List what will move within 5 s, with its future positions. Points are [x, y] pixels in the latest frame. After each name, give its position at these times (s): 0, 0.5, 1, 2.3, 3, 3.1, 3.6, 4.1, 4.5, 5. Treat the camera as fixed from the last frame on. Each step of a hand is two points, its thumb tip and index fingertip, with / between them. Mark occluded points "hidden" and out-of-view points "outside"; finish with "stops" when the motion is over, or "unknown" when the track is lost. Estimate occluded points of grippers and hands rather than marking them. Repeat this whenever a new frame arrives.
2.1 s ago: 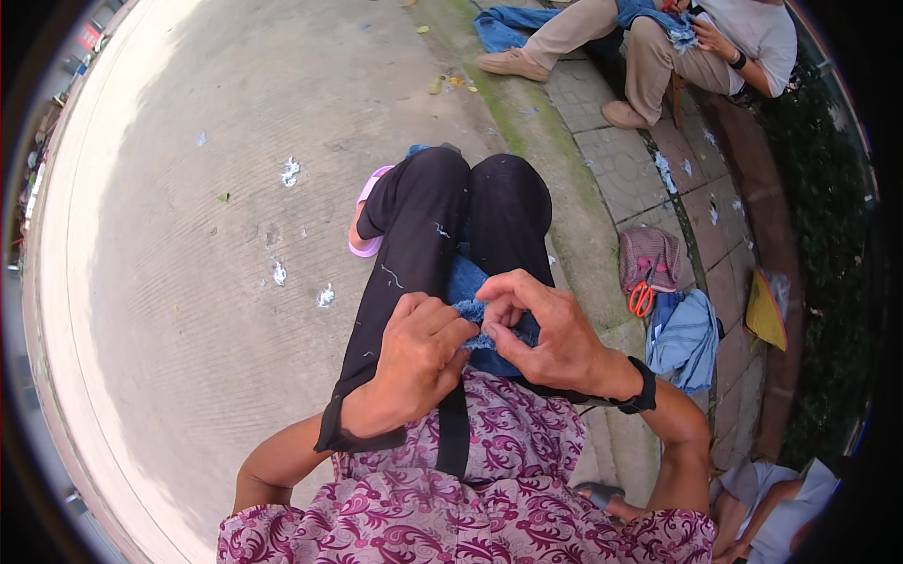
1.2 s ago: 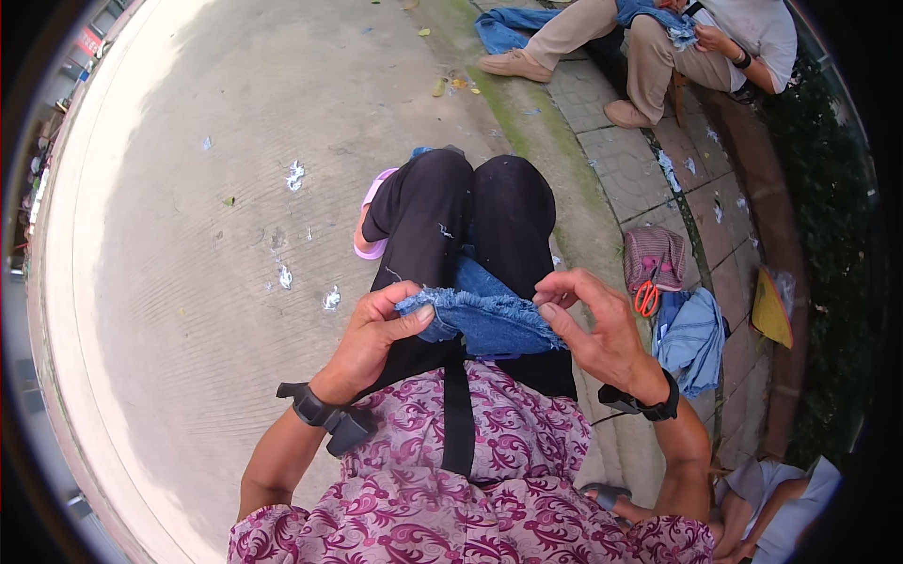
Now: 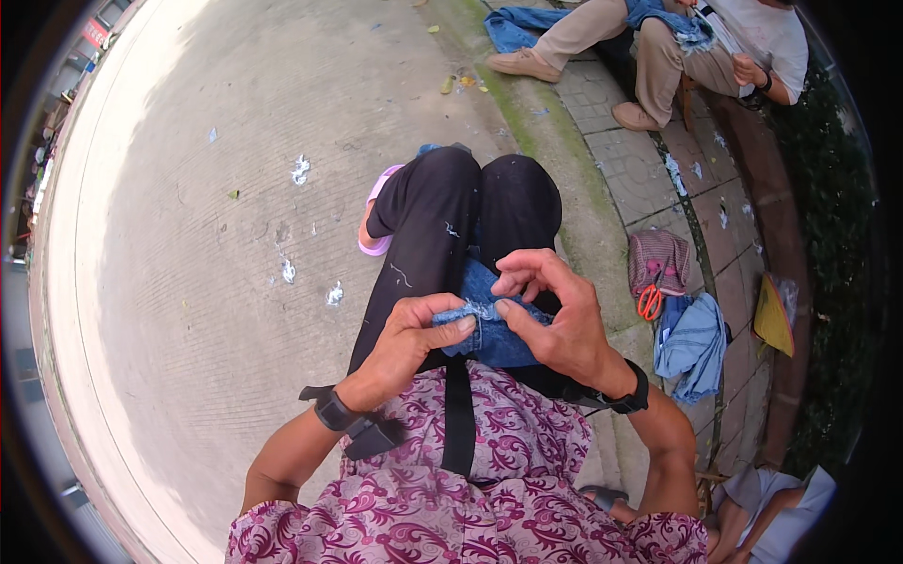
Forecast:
blue jeans with frayed hems: [487, 321] [476, 306] [492, 320] [502, 324] [497, 316] [501, 314] [536, 383] [570, 372] [593, 375] [553, 285]
left hand: [474, 320]/[482, 323] [481, 324]/[484, 330] [478, 327]/[478, 336] [464, 356]/[489, 332] [462, 349]/[482, 325] [470, 355]/[494, 330] outside outside outside [477, 352]/[528, 328]
right hand: [501, 306]/[503, 266] [507, 318]/[493, 293] [530, 305]/[525, 257] [544, 287]/[540, 259] [522, 347]/[531, 304] [517, 369]/[528, 325] outside outside outside [584, 383]/[666, 303]

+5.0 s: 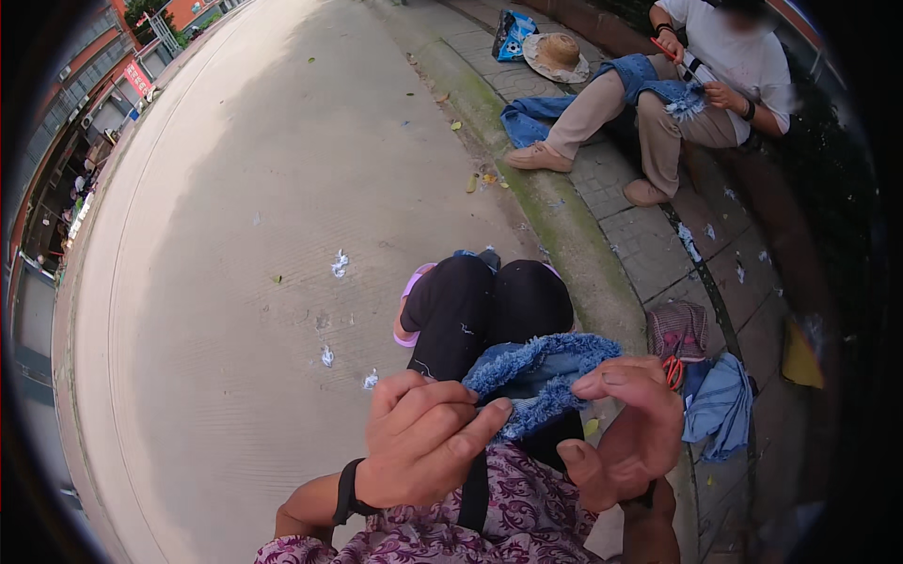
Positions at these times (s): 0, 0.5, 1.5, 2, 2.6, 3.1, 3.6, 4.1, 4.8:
blue jeans with frayed hems: [533, 375] [540, 363] [529, 374] [509, 386] [530, 378] [523, 381] [519, 385] stops
left hand: [477, 426]/[512, 408] [505, 410]/[524, 386] [497, 405]/[509, 386] [473, 376]/[470, 380] [521, 399]/[521, 375] [514, 406]/[521, 383] [511, 415]/[512, 396] [501, 427]/[508, 407] [496, 417]/[499, 401]
right hand: [549, 447]/[605, 385] [540, 408]/[554, 388] [648, 375]/[643, 345] [555, 371]/[558, 359] [555, 392]/[556, 374] [544, 393]/[544, 361] [583, 361]/[593, 328] [549, 389]/[562, 333] [535, 407]/[540, 372]

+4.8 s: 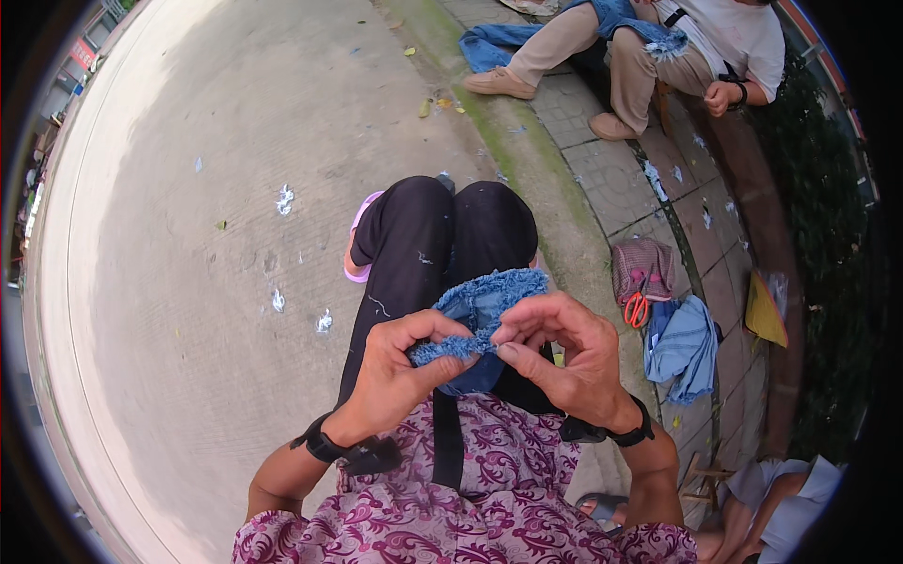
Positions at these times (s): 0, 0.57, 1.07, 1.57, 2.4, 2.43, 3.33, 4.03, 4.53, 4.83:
left hand: [465, 361]/[466, 341] [464, 346]/[463, 349] [468, 354]/[475, 347] [482, 353]/[484, 350] [480, 356]/[482, 354] [481, 356]/[482, 354] [509, 363]/[511, 345] [482, 351]/[484, 335] [463, 338]/[459, 329] [482, 364]/[478, 345]
right hand: [509, 348]/[513, 307] [530, 334]/[529, 313] [509, 355]/[516, 339] [506, 368]/[508, 356] [521, 354]/[523, 349] [522, 355]/[524, 352] [541, 348]/[539, 342] [492, 351]/[497, 300] [471, 352]/[470, 314] [500, 348]/[506, 311]

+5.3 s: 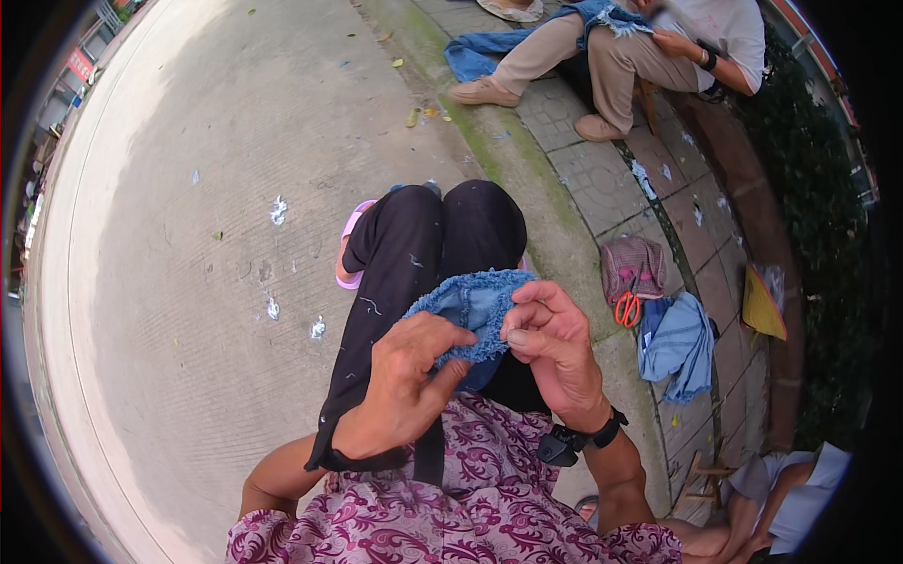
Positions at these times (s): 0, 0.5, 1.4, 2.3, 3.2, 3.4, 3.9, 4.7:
right hand: [512, 335]/[517, 293] [531, 360]/[552, 339] [512, 339]/[511, 309] [496, 341]/[501, 291] [495, 345]/[502, 305] [493, 344]/[495, 304] [527, 325]/[525, 310] [519, 345]/[515, 319]

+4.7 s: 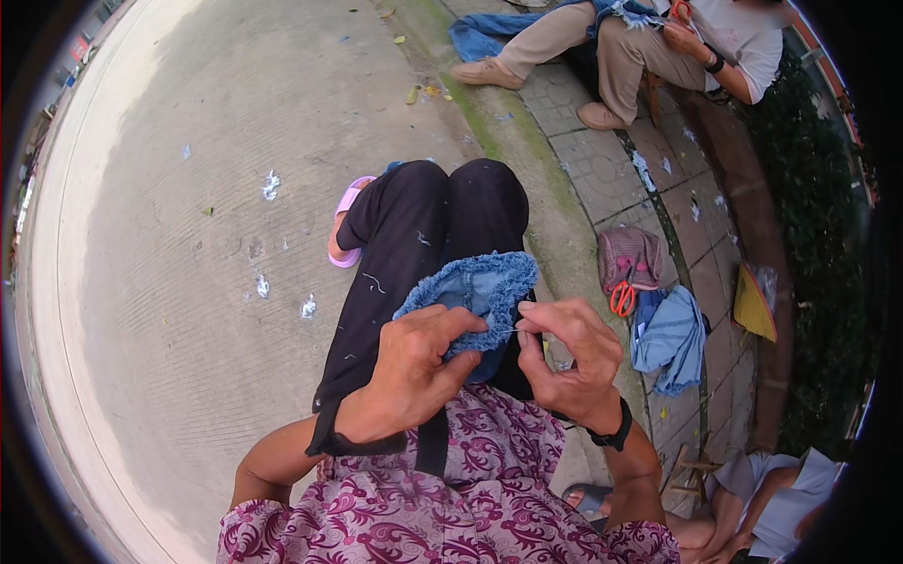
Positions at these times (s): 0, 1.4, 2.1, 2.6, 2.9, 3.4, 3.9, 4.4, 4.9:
blue jeans with frayed hems: [480, 299] [488, 275] [464, 301] [460, 316] [467, 319] [441, 285] [448, 319] [460, 327] [464, 325]
left hand: [471, 354]/[480, 326] [504, 320]/[509, 300] [442, 320]/[445, 293] [428, 360]/[425, 344] [415, 359]/[415, 344] [387, 259]/[381, 287] [427, 305]/[441, 313] [432, 290]/[458, 331] [462, 346]/[449, 328]
right hand: [527, 331]/[528, 304] [532, 325]/[520, 294] [550, 308]/[543, 282] [524, 313]/[508, 300] [540, 343]/[530, 329] [534, 304]/[537, 297] [533, 293]/[539, 285] [524, 248]/[537, 251] [491, 341]/[503, 318]

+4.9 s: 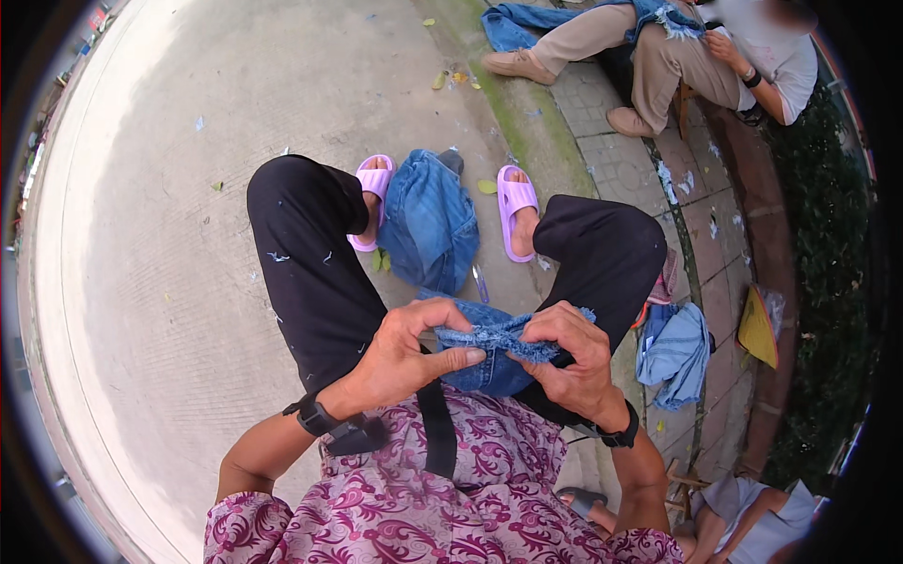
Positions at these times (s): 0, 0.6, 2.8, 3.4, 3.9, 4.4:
blue jeans with frayed hems: [487, 338] [491, 320] [445, 233] [420, 261] [393, 273] [491, 227]
left hand: [483, 360]/[472, 341] [471, 367]/[480, 348] [224, 27]/[230, 39] [63, 114]/[69, 116] unknown

